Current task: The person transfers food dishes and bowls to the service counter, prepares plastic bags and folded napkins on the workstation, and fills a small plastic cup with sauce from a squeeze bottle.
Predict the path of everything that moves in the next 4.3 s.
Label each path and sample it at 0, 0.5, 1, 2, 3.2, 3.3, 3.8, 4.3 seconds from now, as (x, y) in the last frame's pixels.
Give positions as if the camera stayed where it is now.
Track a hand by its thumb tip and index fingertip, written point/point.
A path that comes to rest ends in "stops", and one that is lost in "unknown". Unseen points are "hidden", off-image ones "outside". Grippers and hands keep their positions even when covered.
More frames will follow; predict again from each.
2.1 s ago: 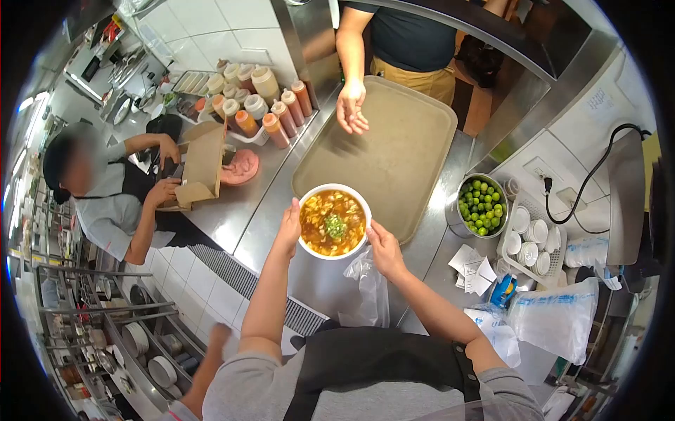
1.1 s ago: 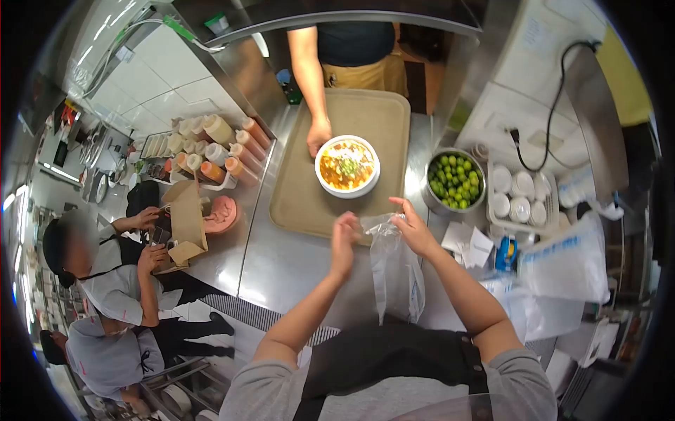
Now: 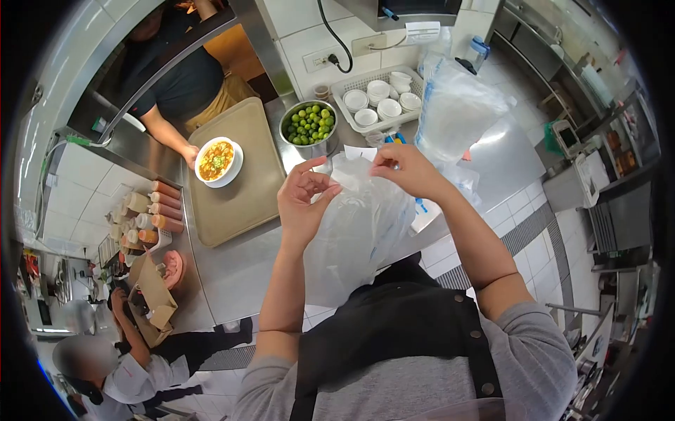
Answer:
translucent plastic bag with blue print: (353, 226) (419, 233) (497, 178) (543, 161) (473, 99) (463, 102) (455, 138) (451, 134)
stack of nested plastic bags: (458, 111) (458, 111) (458, 111) (458, 111) (458, 111) (458, 111) (458, 111) (457, 137)
left hand: (338, 188)/(323, 159) (423, 204)/(418, 189) (486, 145)/(483, 143) (541, 140)/(544, 132) (449, 56)/(447, 58) (441, 58)/(438, 61) (433, 89)/(436, 92) (431, 133)/(427, 134)
right hand: (375, 175)/(377, 170) (429, 199)/(433, 197) (467, 140)/(468, 137) (540, 135)/(539, 135) (518, 101)/(516, 99) (508, 94)/(505, 93) (474, 115)/(472, 114) (476, 135)/(476, 123)

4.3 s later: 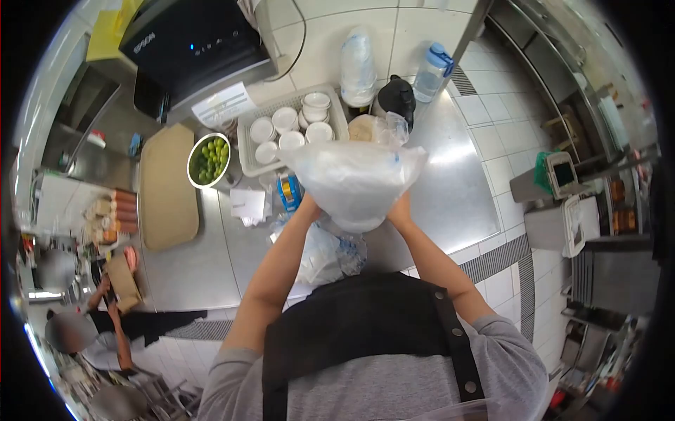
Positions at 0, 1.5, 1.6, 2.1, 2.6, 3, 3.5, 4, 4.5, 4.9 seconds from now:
translucent plastic bag with blue print: (355, 181) (395, 173) (393, 171) (401, 163) (362, 200) stops
stack of nested plastic bags: (355, 189) (390, 182) (389, 180) (398, 172) (370, 197) stops
translucent plastic bag with blue print: hidden hidden hidden (289, 255) (231, 249) (204, 287) (204, 302) (256, 301) (257, 288) (268, 264)
left hand: (328, 180)/(332, 175) (359, 228)/(349, 201) (348, 229)/(345, 206) (302, 257)/(292, 256) (193, 235)/(193, 232) (161, 271)/(162, 268) (137, 284)/(142, 281) (278, 270)/(270, 271) (228, 239)/(228, 262) (264, 258)/(252, 254)
right hand: (380, 191)/(385, 174) (395, 215)/(395, 208) (407, 193)/(404, 190) (403, 181)/(406, 170) (383, 222)/(382, 207) (251, 248)/(241, 208) (266, 238)/(261, 239) (276, 262)/(284, 265) (277, 272)/(278, 247) (334, 269)/(319, 262)

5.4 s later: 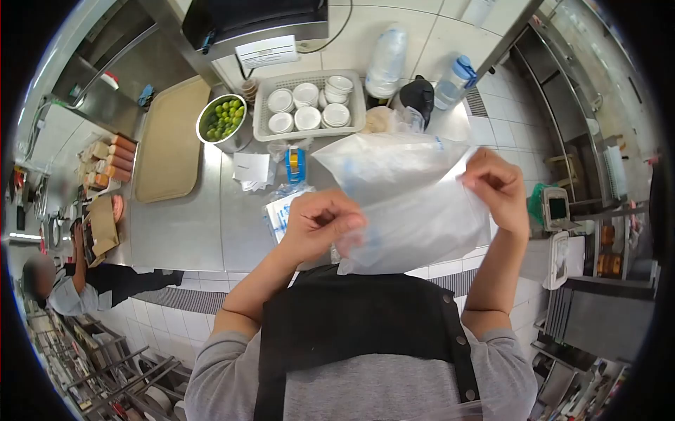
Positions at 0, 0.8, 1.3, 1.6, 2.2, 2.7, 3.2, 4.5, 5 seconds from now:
stack of nested plastic bags: (388, 168) (388, 168) (388, 168) (384, 172) (386, 185) stops
translucent plastic bag with blue print: (417, 221) (388, 192) (390, 173) (388, 170) (391, 184) (398, 178) (392, 182) stops
stack of folded white plastic bags: (283, 216) (283, 216) (283, 216) (283, 216) (283, 216) (283, 216) (283, 216) (249, 257) (244, 264)
clear plastic wrapper with blue print: (285, 200) (285, 200) (285, 200) (285, 200) (285, 200) (285, 200) (285, 200) (256, 250) (247, 250)
left hand: (364, 226)/(364, 229) (347, 154)/(349, 152) (352, 176)/(350, 168) (349, 172)/(352, 169) (364, 234)/(356, 196) (363, 225)/(354, 194) (337, 239)/(335, 221) (291, 248)/(270, 234) (291, 230)/(279, 226)
right hand: (465, 182)/(464, 179) (413, 170)/(409, 158) (395, 183)/(400, 169) (405, 171)/(398, 168) (392, 228)/(394, 215) (388, 219)/(396, 204) (374, 243)/(375, 239) (300, 222)/(304, 195) (291, 254)/(281, 221)

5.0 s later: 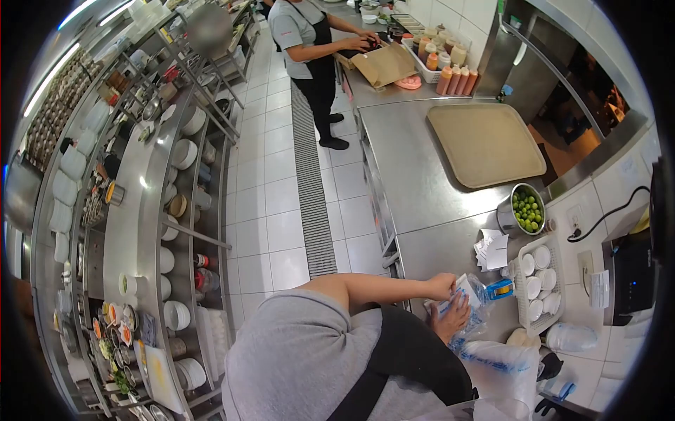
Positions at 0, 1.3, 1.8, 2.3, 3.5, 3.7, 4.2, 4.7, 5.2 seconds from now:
stack of folded white plastic bags: (460, 300) (457, 313) (483, 322) (449, 312) (464, 321) (461, 328) (464, 310) (454, 311) (454, 311)
clear plastic wrapper with blue print: (471, 300) (471, 307) (502, 294) (509, 321) (510, 239) (481, 245) (468, 279) (454, 335) (454, 335)
left hand: (450, 301)/(451, 289) (474, 294)/(479, 290) (502, 319)/(503, 317) (510, 314)/(504, 317) (500, 166)/(502, 175) (489, 193)/(482, 199) (464, 275)/(467, 261) (508, 277)/(514, 278) (507, 273)/(510, 269)
right hand: (431, 306)/(461, 294) (479, 316)/(465, 298) (486, 313)/(486, 293) (477, 327)/(471, 300) (467, 328)/(468, 325) (471, 339)/(478, 337) (469, 327)/(485, 332) (428, 315)/(437, 308) (450, 321)/(457, 316)

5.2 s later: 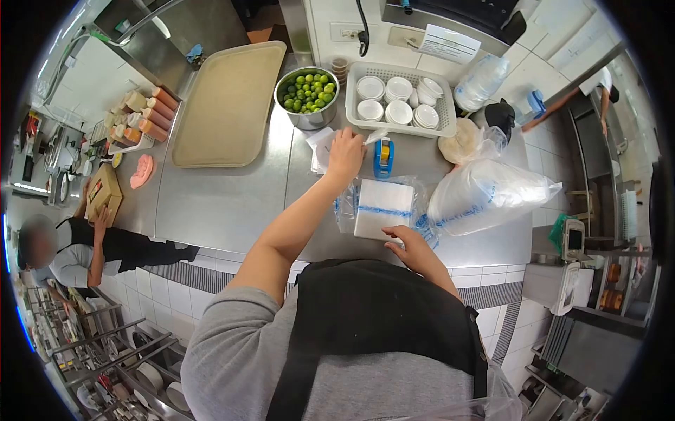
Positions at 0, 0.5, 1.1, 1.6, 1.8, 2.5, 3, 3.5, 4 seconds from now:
small crumpled plastic bag: (372, 137) (367, 171) (368, 184) (364, 181) (360, 180) (357, 180) (353, 198) (351, 192) (357, 189)
left hand: (364, 148)/(362, 143) (367, 191)/(359, 186) (366, 192)/(363, 186) (359, 201)/(356, 195) (350, 206)/(348, 200) (357, 200)/(351, 190) (352, 201)/(344, 190) (349, 199)/(341, 189) (348, 209)/(347, 197)
right hand: (389, 245)/(387, 231) (376, 188)/(372, 178) (373, 188)/(373, 180) (367, 189)/(372, 190) (357, 191)/(364, 191) (356, 191)/(361, 190) (350, 194)/(354, 193) (352, 191)/(356, 190) (359, 190)/(364, 195)

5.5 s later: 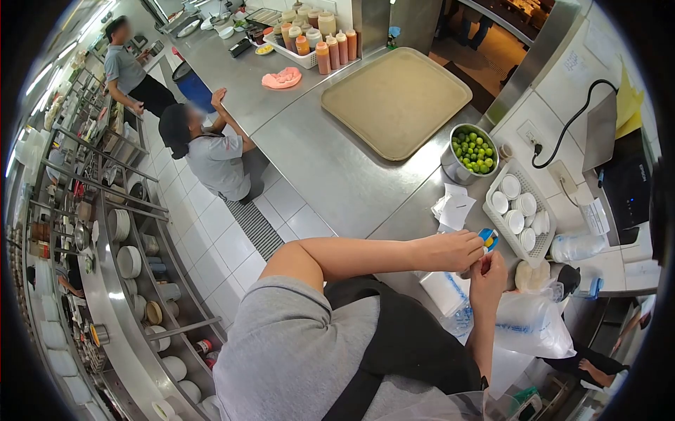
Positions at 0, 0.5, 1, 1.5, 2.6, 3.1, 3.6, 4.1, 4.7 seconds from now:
small crumpled plastic bag: (480, 258) (469, 265) (462, 270) (453, 302) (397, 374) (295, 333) (166, 280) (178, 221) (183, 128)
left hand: (468, 265)/(473, 255) (463, 273)/(468, 260) (461, 268)/(462, 260) (452, 311)/(449, 304) (401, 393)/(407, 383) (285, 349)/(286, 323) (182, 290)/(187, 288) (168, 223)/(180, 223) (167, 136)/(187, 139)
right hand: (477, 260)/(482, 266) (479, 260)/(483, 263) (469, 266)/(475, 271) (462, 297)/(466, 298) (404, 366)/(401, 363) (274, 343)/(270, 338) (168, 281)/(165, 274) (174, 199)/(174, 201) (168, 103)/(160, 89)

